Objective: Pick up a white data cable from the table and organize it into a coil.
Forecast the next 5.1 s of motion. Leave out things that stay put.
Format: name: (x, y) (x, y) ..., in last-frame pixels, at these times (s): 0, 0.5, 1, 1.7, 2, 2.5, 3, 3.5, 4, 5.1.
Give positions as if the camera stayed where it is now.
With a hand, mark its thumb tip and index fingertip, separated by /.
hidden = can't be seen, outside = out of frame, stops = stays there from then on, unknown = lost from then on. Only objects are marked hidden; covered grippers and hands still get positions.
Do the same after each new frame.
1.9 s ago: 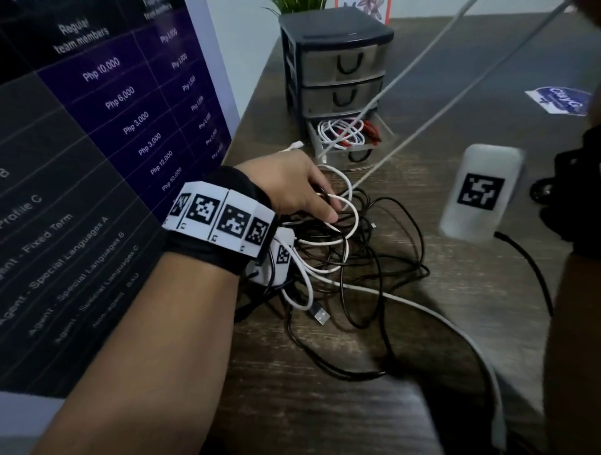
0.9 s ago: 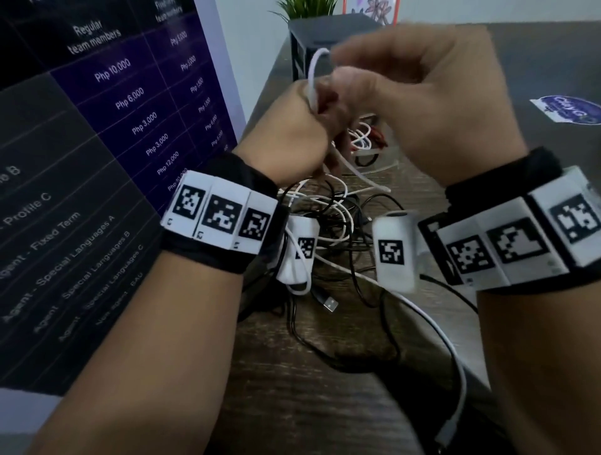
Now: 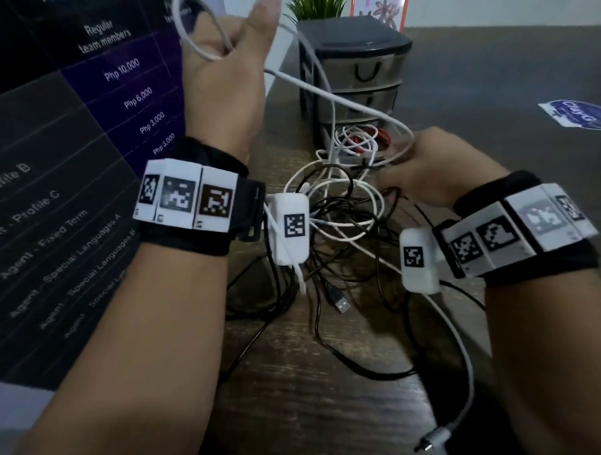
white data cable: (300, 84) (393, 151) (366, 147) (323, 67) (273, 42) (302, 71) (438, 101) (485, 87) (434, 113) (362, 32)
black USB cable: (362, 253) (374, 246) (372, 242) (377, 238) (379, 228) (378, 237) (396, 236) (384, 232) (367, 242) (367, 242)
left hand: outside/(259, 48) (410, 149)/(393, 126) (372, 152)/(364, 144) (320, 30)/(327, 49) outside/(271, 11) (277, 21)/(313, 62) (404, 195)/(396, 149) (353, 162)/(361, 166) (383, 144)/(358, 103) (367, 55)/(372, 37)
right hand: (368, 178)/(385, 180) (374, 158)/(386, 164) (377, 146)/(371, 162) (384, 163)/(397, 185) (396, 169)/(411, 184) (351, 171)/(351, 123) (394, 82)/(385, 95) (457, 15)/(448, 18) (426, 78)/(399, 67) (381, 46)/(372, 76)

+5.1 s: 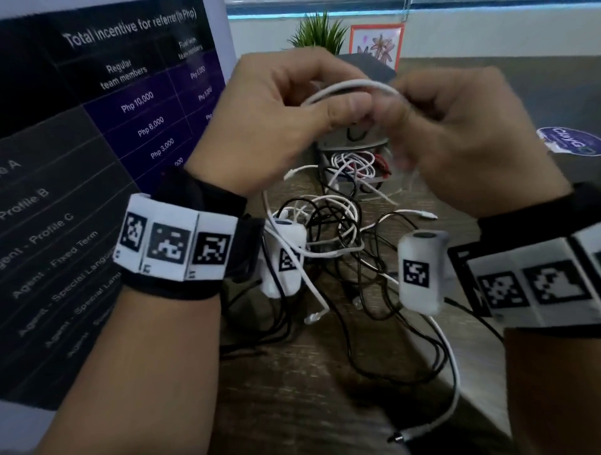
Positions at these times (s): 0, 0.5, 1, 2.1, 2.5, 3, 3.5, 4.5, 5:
white data cable: (352, 85) (401, 67) (371, 81) (410, 66) (368, 130) (365, 103) (375, 83) (321, 162) (353, 82)
left hand: (357, 104)/(361, 89) (307, 104)/(316, 119) (336, 103)/(338, 99) (335, 89)/(349, 91) (319, 87)/(328, 62) (332, 100)/(361, 80) (365, 112)/(370, 161) (326, 89)/(320, 154) (341, 58)/(326, 122)
right hand: (369, 97)/(362, 121) (480, 95)/(478, 88) unknown

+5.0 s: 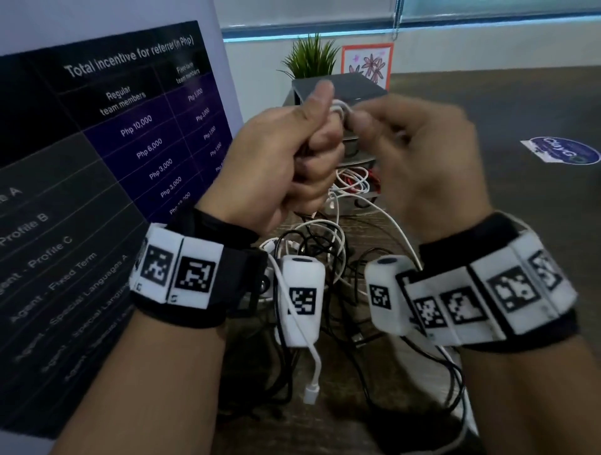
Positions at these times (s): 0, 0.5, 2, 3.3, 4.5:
white data cable: (338, 109) (266, 140) (272, 136) (319, 89) (277, 141)
left hand: (324, 88)/(312, 149) (213, 48)/(231, 48) (228, 41)/(264, 67) (266, 66)/(259, 140) (244, 52)/(276, 77)
right hand: (356, 109)/(341, 115) (298, 183)/(288, 191) (324, 164)/(296, 141) (331, 169)/(327, 173) (328, 160)/(320, 170)

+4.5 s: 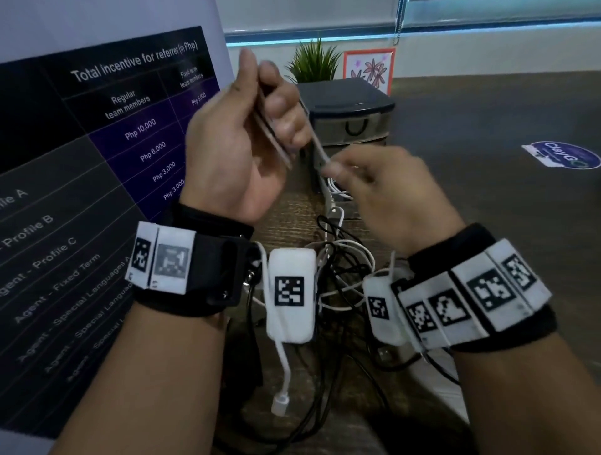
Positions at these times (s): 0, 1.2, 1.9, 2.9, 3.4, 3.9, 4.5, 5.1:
white data cable: (280, 145) (317, 147) (329, 157) (331, 177) (335, 156) (331, 160) (328, 152) (326, 154)
left hand: (249, 60)/(279, 84) (314, 114)/(283, 165) (319, 113)/(282, 163) (319, 107)/(314, 158) (309, 104)/(312, 154) (320, 104)/(313, 159) (278, 100)/(288, 139) (298, 94)/(303, 142)
right hand: (329, 164)/(322, 174) (373, 126)/(380, 182) (344, 141)/(331, 123) (336, 160)/(344, 123) (332, 173)/(335, 140) (346, 179)/(337, 156) (346, 145)/(334, 133) (324, 166)/(338, 130)

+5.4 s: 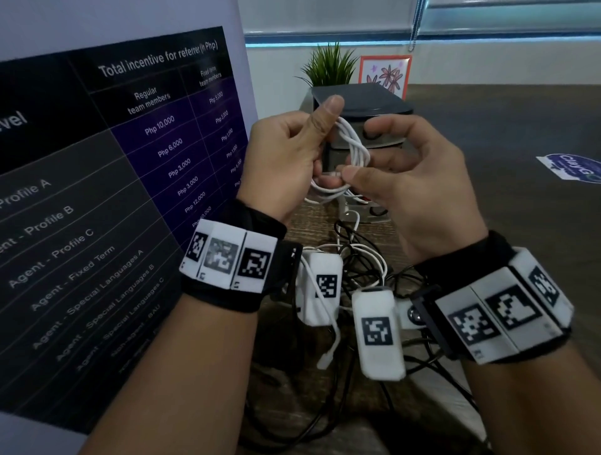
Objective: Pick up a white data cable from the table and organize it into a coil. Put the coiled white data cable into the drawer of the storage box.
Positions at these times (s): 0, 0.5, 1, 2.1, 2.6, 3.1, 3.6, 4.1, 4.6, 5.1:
white data cable: (347, 158) (348, 154) (351, 155) (363, 159) (378, 189) (385, 198) (382, 204) (383, 206) (406, 229) (384, 154)
translucent plastic drawer: hidden hidden hidden hidden hidden (359, 160) (355, 161) (355, 161) (367, 180) (371, 183)
black USB cable: (352, 291) (352, 291) (352, 291) (352, 291) (352, 291) (352, 291) (367, 288) (372, 291) (375, 293) (370, 295)
left hand: (335, 101)/(336, 149) (334, 94)/(326, 149) (331, 96)/(346, 154) (345, 103)/(357, 157) (346, 120)/(357, 153) (342, 188)/(343, 197) (351, 227)/(343, 222) (350, 238)/(349, 226) stops
right hand: (343, 172)/(365, 129) (353, 159)/(379, 109) (364, 148)/(388, 99) (348, 181)/(348, 95) (405, 123)/(381, 154) (377, 164)/(373, 170) (368, 175)/(370, 183) (366, 176)/(371, 181) (375, 192)/(383, 202) (391, 130)/(389, 129)

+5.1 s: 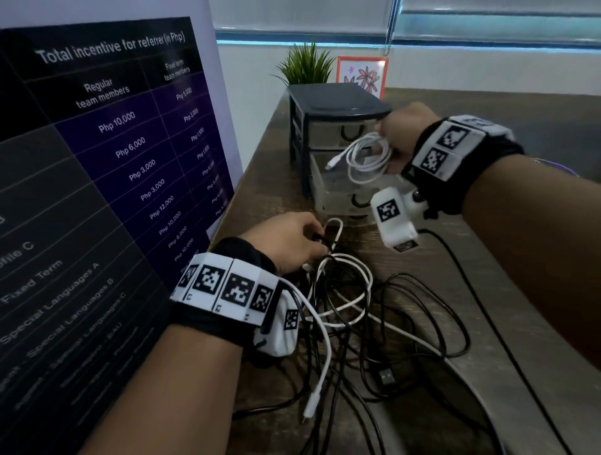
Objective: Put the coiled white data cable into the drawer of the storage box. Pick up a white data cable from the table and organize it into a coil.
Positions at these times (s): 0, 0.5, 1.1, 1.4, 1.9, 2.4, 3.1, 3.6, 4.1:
white data cable: (364, 157) (349, 171) (342, 175) (334, 163) (327, 162) (334, 163) stops
black USB cable: (355, 314) (354, 311) (353, 310) (352, 309) (350, 308) (350, 311) (366, 381) (396, 379) (424, 416)
white data cable: (343, 291) (343, 291) (343, 291) (343, 291) (343, 291) (343, 291) (342, 316) (376, 292) (405, 280)
left hand: (332, 245)/(327, 235) (331, 245)/(328, 234) (332, 244)/(328, 233) (331, 242)/(329, 231) (331, 242)/(329, 231) (330, 239)/(328, 227) (331, 279)/(310, 279) (276, 265)/(293, 254) (262, 247)/(274, 248)
right hand: (371, 132)/(369, 131) (358, 163)/(358, 166) (365, 177)/(363, 176) (358, 171)/(346, 159) (349, 180)/(334, 171) (349, 155)/(331, 151) (332, 300)/(327, 266) (399, 240)/(388, 245) (429, 251)/(436, 219)

